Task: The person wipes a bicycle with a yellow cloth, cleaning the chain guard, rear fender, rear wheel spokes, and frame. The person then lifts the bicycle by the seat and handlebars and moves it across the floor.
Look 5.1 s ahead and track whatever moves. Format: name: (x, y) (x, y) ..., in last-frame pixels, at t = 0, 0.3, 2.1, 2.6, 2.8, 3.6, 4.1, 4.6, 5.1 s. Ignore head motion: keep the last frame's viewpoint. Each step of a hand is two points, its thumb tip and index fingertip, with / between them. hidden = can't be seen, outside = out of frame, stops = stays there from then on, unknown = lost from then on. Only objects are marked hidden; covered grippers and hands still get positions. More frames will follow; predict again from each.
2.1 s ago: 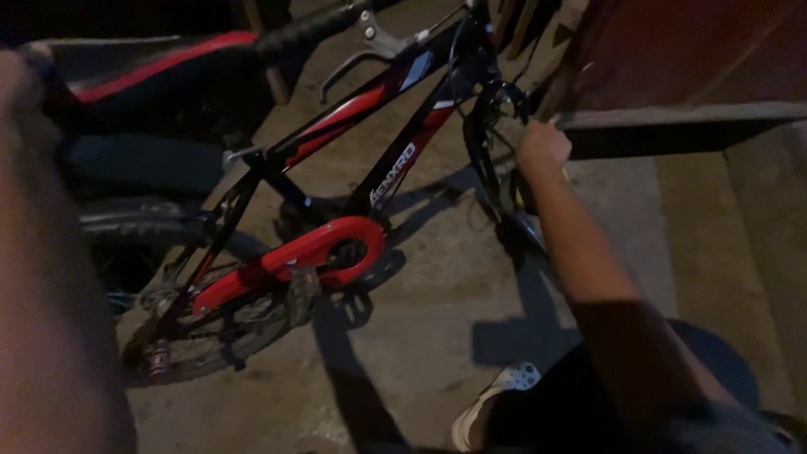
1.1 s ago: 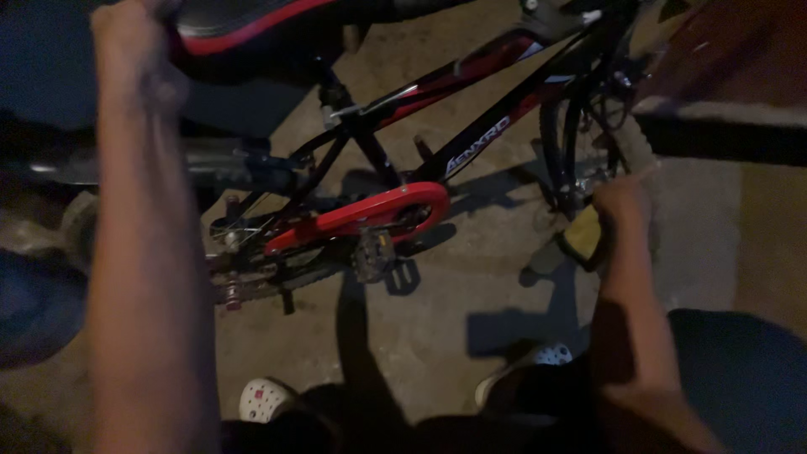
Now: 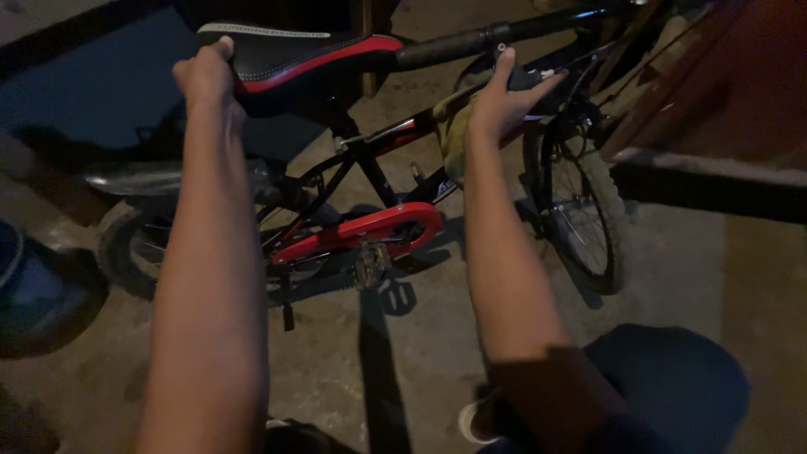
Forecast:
red and black bicycle: (385, 177) (385, 173) (347, 148) (358, 152) (365, 159) (395, 173) (385, 167) (382, 164) (389, 157)
yellow cloth: (456, 132) (454, 142) (320, 351) (303, 372) (306, 380) (426, 316) (448, 122) (494, 117) (582, 79)
left hand: (222, 45)/(217, 49) (224, 51)/(221, 53) (246, 46)/(234, 51) (254, 60)/(240, 84) (255, 66)/(241, 92) (289, 84)/(274, 103) (282, 73)/(279, 74) (255, 68)/(266, 69) (262, 63)/(273, 61)
right hand: (508, 54)/(565, 73) (504, 49)/(554, 58) (281, 316)/(276, 323) (286, 324)/(282, 338) (290, 327)/(295, 344) (446, 209)/(441, 219) (460, 33)/(482, 43) (488, 41)/(517, 33) (571, 31)/(583, 18)

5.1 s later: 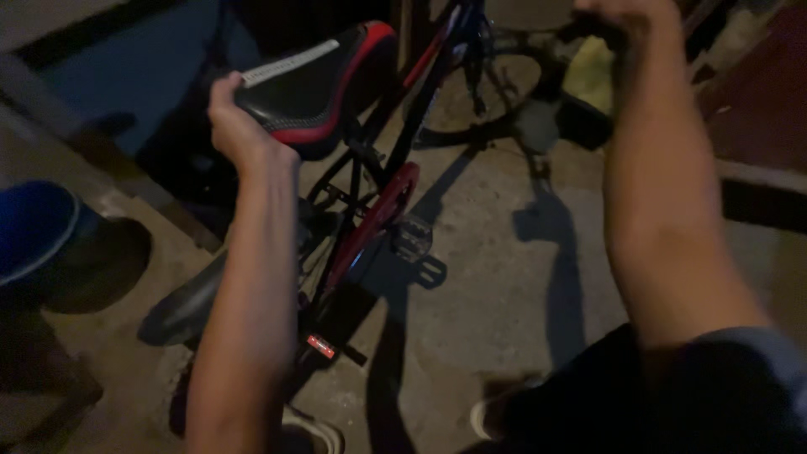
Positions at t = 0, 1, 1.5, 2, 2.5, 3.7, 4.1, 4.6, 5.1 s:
red and black bicycle: (376, 164) (380, 135) (376, 137) (367, 141) (379, 162) (491, 115) (480, 113) (513, 106) (578, 145)
yellow cloth: (588, 78) (633, 77) (637, 53) (468, 162) (333, 222) (418, 275) (404, 226) (442, 217) hidden
left hand: (228, 69)/(242, 66) (255, 50)/(264, 50) (252, 73)/(264, 71) (264, 64)/(274, 69) (288, 74)/(298, 98) (405, 183)/(381, 164) (407, 198)/(378, 192) (439, 109)/(432, 97) (509, 33)/outside
right hand: (577, 26)/(592, 11) (643, 0)/outside outside (468, 99)/(460, 122) (373, 127)/(323, 138) (448, 227)/(423, 225) (434, 178)/(407, 191) (482, 189)/(445, 195) (551, 233)/(514, 241)

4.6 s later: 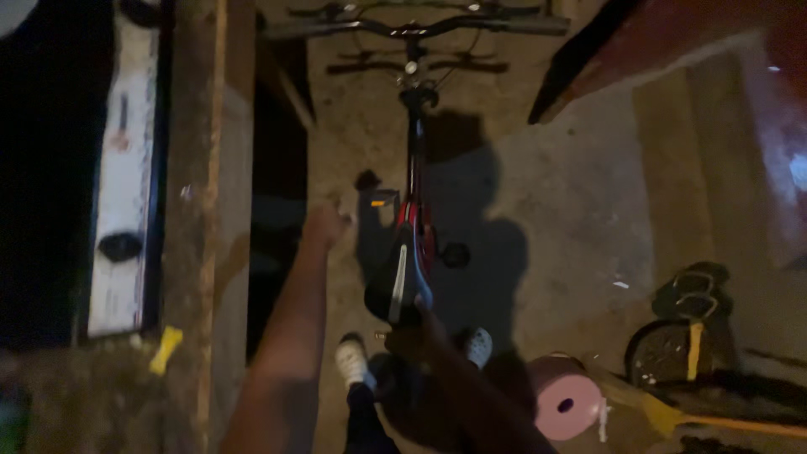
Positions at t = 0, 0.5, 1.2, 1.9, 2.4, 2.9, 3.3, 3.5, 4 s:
red and black bicycle: (412, 195) (483, 206) (515, 211) (499, 198) (507, 195) (492, 252) (497, 262) (496, 265) (474, 283)
yellow cloth: (403, 343) hidden hidden (584, 338) (627, 321) (673, 304) hidden hidden hidden
left hand: (349, 218)/(335, 204) (371, 98)/(347, 61) (404, 108)/(393, 100) (372, 165)/(363, 154) (376, 219)/(365, 222) (376, 349)/(365, 351) (398, 412)/(398, 428) (408, 423)/(409, 440) (411, 445)/outside
right hand: (423, 298)/(396, 313) (492, 305)/(466, 313) (562, 347)/(539, 362) (606, 291)/(586, 302) (653, 277)/(639, 287) (679, 251)/(674, 260) (671, 239)/(667, 247) (660, 229)/(657, 235) (640, 249)/(639, 255)

